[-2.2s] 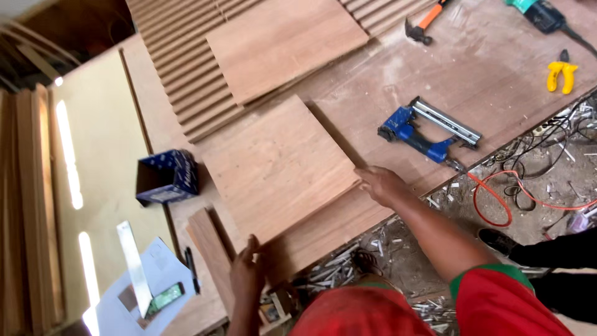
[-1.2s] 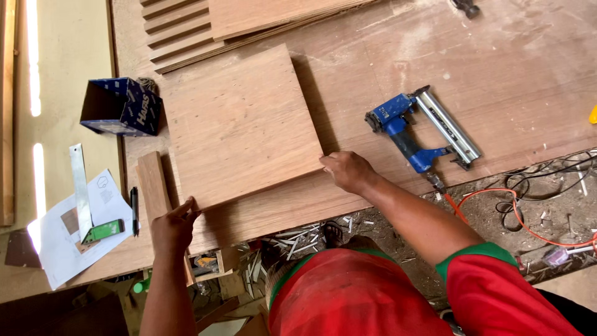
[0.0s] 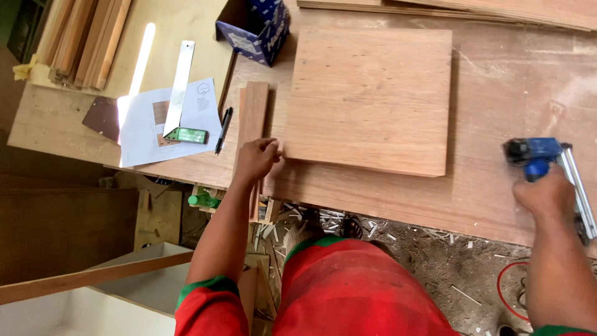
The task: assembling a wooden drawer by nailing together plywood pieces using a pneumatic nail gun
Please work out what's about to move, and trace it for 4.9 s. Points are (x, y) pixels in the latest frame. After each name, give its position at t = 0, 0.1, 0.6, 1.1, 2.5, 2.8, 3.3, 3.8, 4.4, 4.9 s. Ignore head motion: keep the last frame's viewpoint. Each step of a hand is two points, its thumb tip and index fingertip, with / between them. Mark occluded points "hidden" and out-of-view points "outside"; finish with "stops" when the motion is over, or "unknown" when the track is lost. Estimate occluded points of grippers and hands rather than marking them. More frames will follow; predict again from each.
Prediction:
blue pneumatic nail gun: (548, 173) (551, 167) (368, 169) (301, 156) (368, 159) (392, 175) (372, 162) stops
left hand: (277, 146)/(275, 138) (276, 138)/(274, 138) (289, 134)/(279, 134) (288, 136)/(286, 132) (288, 155)/(286, 142) (296, 153)/(282, 130) (307, 159)/(280, 121) (337, 168)/(335, 147) stops
right hand: (519, 177)/(541, 177) (526, 171)/(543, 185) (365, 184)/(372, 175) (294, 163)/(306, 164) (359, 172)/(370, 175) (385, 185)/(393, 178) (368, 172)/(378, 176) (367, 170)/(380, 174) stops

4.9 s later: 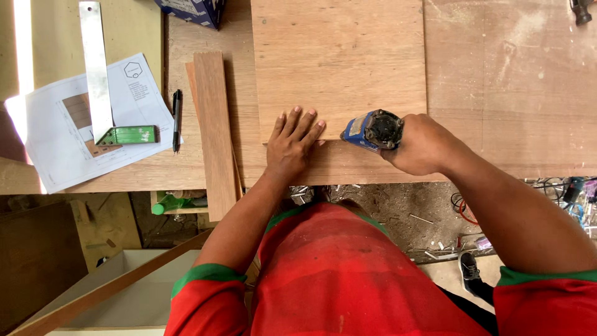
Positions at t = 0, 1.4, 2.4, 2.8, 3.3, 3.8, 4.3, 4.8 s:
square plywood panel: (340, 63) (356, 57) (360, 49) (365, 53) (365, 75) (358, 80) (352, 80) (351, 80)
blue pneumatic nail gun: (375, 133) (501, 140) (518, 151) (517, 142) (490, 120) (456, 119) (436, 121) (436, 121)
left hand: (324, 141)/(323, 122) (415, 143)/(427, 119) (420, 132)/(418, 130) (414, 140)/(423, 105) (378, 137)/(373, 117) (365, 137)/(351, 117) stops
right hand: (375, 144)/(389, 148) (496, 152)/(504, 152) (520, 165)/(522, 167) (517, 161)/(520, 152) (498, 138)/(503, 135) (465, 143)/(470, 136) (443, 140)/(449, 131) (441, 140)/(449, 131)

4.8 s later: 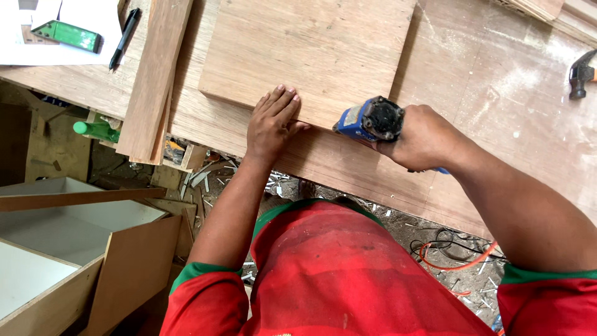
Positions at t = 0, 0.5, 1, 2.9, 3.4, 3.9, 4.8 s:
square plywood panel: (306, 54) (305, 54) (294, 36) stops
blue pneumatic nail gun: (371, 122) (445, 140) (452, 161) hidden hidden hidden outside
left hand: (310, 127)/(299, 98) (320, 139)/(306, 106) (414, 145)/(416, 161) unknown
right hand: (368, 143)/(383, 140) (442, 156)/(441, 145) (478, 168)/(480, 165) outside outside outside outside

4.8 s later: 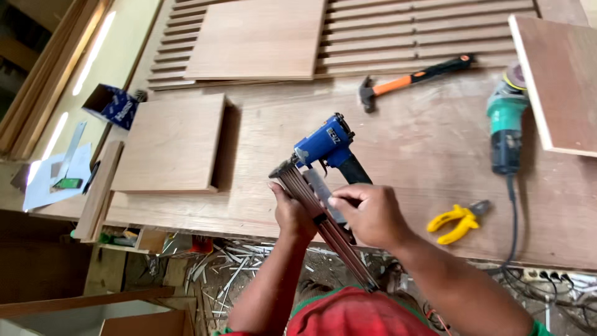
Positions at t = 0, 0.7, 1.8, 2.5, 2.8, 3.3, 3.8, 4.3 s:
blue pneumatic nail gun: (326, 173) (193, 221) (173, 207) (174, 205) (173, 202) (139, 194) (136, 186) (185, 215)
silver strip of nails: (322, 191) (156, 266) (140, 254) (167, 234) (164, 231) (136, 207) hidden hidden
left hand: (269, 187)/(307, 184) (153, 251)/(185, 237) (144, 246)/(166, 226) (139, 242)/(161, 223) (136, 237)/(160, 217) (120, 210)/(141, 199) (137, 199)/(143, 196) (171, 205)/(178, 213)
right hand: (335, 199)/(331, 196) (165, 271)/(159, 269) (149, 255)/(147, 254) (245, 274)/(253, 248) (251, 286)/(223, 253) (184, 275)/(165, 260) (113, 267)/(112, 230) (156, 263)/(165, 248)

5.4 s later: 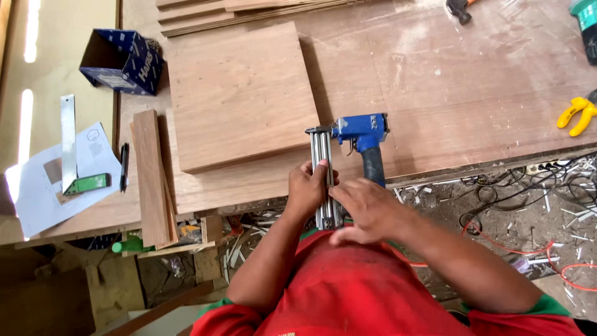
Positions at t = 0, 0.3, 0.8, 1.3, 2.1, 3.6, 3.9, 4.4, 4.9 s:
square plywood panel: (243, 96) (243, 96) (243, 96) (242, 109) (246, 107) (247, 127) stops
blue pneumatic nail gun: (349, 154) (354, 156) (386, 148) (424, 120) (391, 104) (320, 141) (309, 148) (306, 150) (304, 147)
left hand: (325, 165)/(329, 169) (327, 163)/(329, 171) (348, 155)/(354, 165) (299, 154)/(289, 135) (329, 138)/(319, 157) (294, 178)/(283, 182) stops
right hand: (330, 244)/(332, 198) (336, 224)/(323, 197) (400, 165)/(398, 144) (421, 130)/(422, 129) (389, 115)/(405, 117) (328, 152)/(341, 149) (320, 158)/(333, 156) (316, 159)/(329, 157) (314, 157)/(327, 155)

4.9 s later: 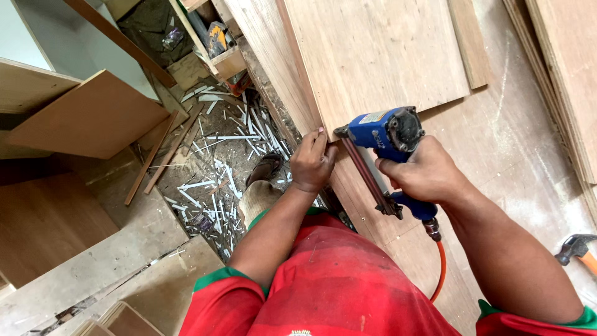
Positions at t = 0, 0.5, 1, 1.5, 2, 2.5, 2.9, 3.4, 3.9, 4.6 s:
square plywood panel: (375, 56) (377, 57) (376, 52) (372, 35) (370, 30) (370, 29) (367, 27) (394, 32) (374, 43) (305, 59)
blue pneumatic nail gun: (384, 147) (381, 143) (378, 139) (368, 103) (361, 91) (362, 92) (365, 95) (462, 182) (514, 215) (520, 222)
narrow plywood strip: (468, 43) (468, 43) (468, 43) (468, 43) (468, 43) (468, 43) (468, 43) (468, 43) (468, 43) (552, 69)
left hand: (330, 142)/(324, 132) (338, 146)/(326, 134) (332, 140)/(323, 132) (332, 141)/(319, 128) (332, 142)/(321, 129) (332, 142)/(322, 129) (332, 140)/(321, 128) (356, 136)/(349, 114) (367, 113)/(361, 119) (255, 97)/(239, 92)
right hand: (374, 165)/(384, 181) (370, 160)/(379, 177) (366, 149)/(375, 159) (359, 120)/(367, 137) (352, 109)/(360, 121) (355, 110)/(363, 122) (354, 115)/(364, 130) (449, 196)/(469, 173) (477, 187)/(505, 180) (454, 114)/(449, 120)

